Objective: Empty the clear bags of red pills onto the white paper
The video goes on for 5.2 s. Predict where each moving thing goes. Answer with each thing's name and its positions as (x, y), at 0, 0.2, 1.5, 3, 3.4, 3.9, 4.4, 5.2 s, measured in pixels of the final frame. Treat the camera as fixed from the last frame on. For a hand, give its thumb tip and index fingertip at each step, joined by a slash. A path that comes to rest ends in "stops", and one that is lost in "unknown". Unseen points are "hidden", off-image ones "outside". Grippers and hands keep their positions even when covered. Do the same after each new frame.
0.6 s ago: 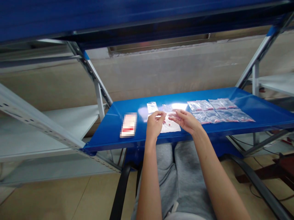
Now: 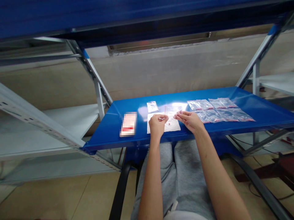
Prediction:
clear zip bag with red seal strip: (172, 114) (173, 113) (173, 116) (173, 116) (174, 116) (175, 116) (177, 115) (179, 116)
left hand: (167, 118)/(167, 117) (168, 118)/(169, 117) (162, 120)/(165, 118) (172, 126)/(168, 116) (170, 123)/(167, 117) (169, 125)/(167, 122) (165, 123)/(167, 123) (166, 120)/(166, 121)

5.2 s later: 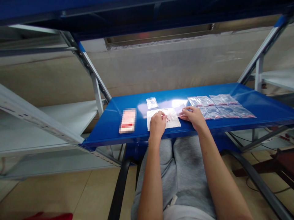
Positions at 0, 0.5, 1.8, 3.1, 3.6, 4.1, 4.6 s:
left hand: (166, 117)/(166, 117) (166, 118)/(166, 117) (168, 119)/(167, 116) (169, 121)/(167, 114) (163, 116)/(163, 114) stops

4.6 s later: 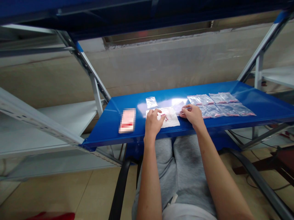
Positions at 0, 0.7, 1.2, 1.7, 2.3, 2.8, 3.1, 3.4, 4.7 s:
clear zip bag with red seal strip: (178, 111) (158, 109) (161, 110) (164, 104) (176, 105) (177, 105) (178, 105) (180, 104) (178, 106)
left hand: (165, 116)/(163, 113) (154, 109)/(154, 107) (158, 109)/(158, 107) (163, 102)/(161, 104) (166, 106)/(165, 107) (167, 113)/(168, 113) (168, 112)/(165, 109) (168, 113)/(165, 108) (170, 110)/(169, 105)
right hand: (182, 109)/(182, 108) (171, 121)/(172, 117) (170, 107)/(171, 100) (162, 100)/(164, 101) (177, 109)/(180, 107) (185, 107)/(183, 110) (183, 106)/(182, 105) (185, 108)/(182, 101) (176, 109)/(183, 101)

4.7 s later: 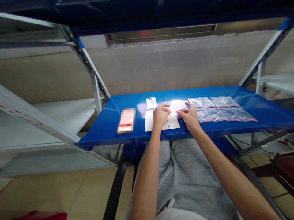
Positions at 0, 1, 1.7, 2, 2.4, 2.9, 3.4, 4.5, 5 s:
clear zip bag with red seal strip: (178, 108) (176, 107) (175, 107) (179, 113) (178, 114) (177, 115) (176, 116) (166, 100) (160, 100)
left hand: (170, 112)/(170, 107) (169, 114)/(168, 108) (167, 113)/(167, 108) (172, 125)/(173, 122) (171, 124)/(172, 125) (164, 120)/(167, 122) (159, 115)/(163, 116) (162, 98)/(163, 96) (155, 104)/(156, 100)
right hand: (177, 111)/(184, 103) (175, 113)/(181, 104) (175, 110)/(176, 110) (179, 113)/(179, 113) (179, 115)/(178, 114) (178, 117)/(176, 115) (177, 119)/(175, 117) (171, 100)/(172, 94) (164, 101)/(164, 97)

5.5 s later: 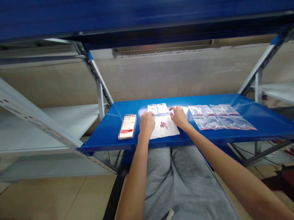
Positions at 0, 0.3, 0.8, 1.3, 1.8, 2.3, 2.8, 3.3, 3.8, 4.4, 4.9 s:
clear zip bag with red seal strip: (201, 123) (201, 123) (201, 123) (201, 123) (201, 123) (201, 123) (201, 123) (201, 123) (201, 123) (198, 122) (193, 123)
left hand: (153, 117)/(154, 116) (152, 127)/(157, 124) (158, 120)/(162, 118) (170, 131)/(175, 130) (164, 128)/(167, 126) (162, 127)/(166, 126) (166, 129)/(167, 127) (166, 129)/(167, 127) (169, 127)/(169, 125) (202, 131)/(197, 131) (196, 136)/(192, 134)
right hand: (172, 113)/(169, 111) (180, 128)/(177, 126) (202, 121)/(200, 118) (177, 128)/(175, 127) (176, 131)/(174, 130) (171, 128)/(170, 127) (171, 127)/(170, 127) (171, 128)/(170, 128) (184, 124)/(183, 124) (204, 122)/(206, 120) (195, 126)/(197, 123)

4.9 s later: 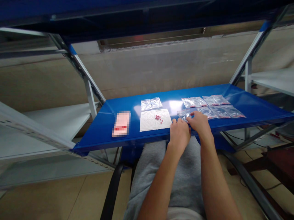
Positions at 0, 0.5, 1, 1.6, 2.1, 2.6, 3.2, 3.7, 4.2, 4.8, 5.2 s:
clear zip bag with red seal strip: (186, 116) (185, 115) (188, 113) (190, 110) (185, 108) (186, 108) (176, 110) (172, 111) (172, 110) (166, 111) (164, 111)
left hand: (189, 128)/(185, 126) (188, 127)/(187, 124) (192, 128)/(188, 127) (188, 124)/(187, 128) (175, 124)/(177, 119) (181, 125)/(182, 115) (178, 119)/(173, 112) (165, 119)/(167, 115) (158, 115)/(156, 111) (153, 112)/(152, 111) (167, 119)/(167, 110)
right hand: (188, 118)/(190, 115) (189, 119)/(189, 113) (190, 115)/(192, 108) (187, 111)/(193, 104) (183, 111)/(188, 104) (183, 112)/(189, 105) (173, 113)/(178, 106) (172, 108)/(172, 111) (171, 112)/(172, 112) (165, 111)/(170, 114) (163, 114)/(169, 116)

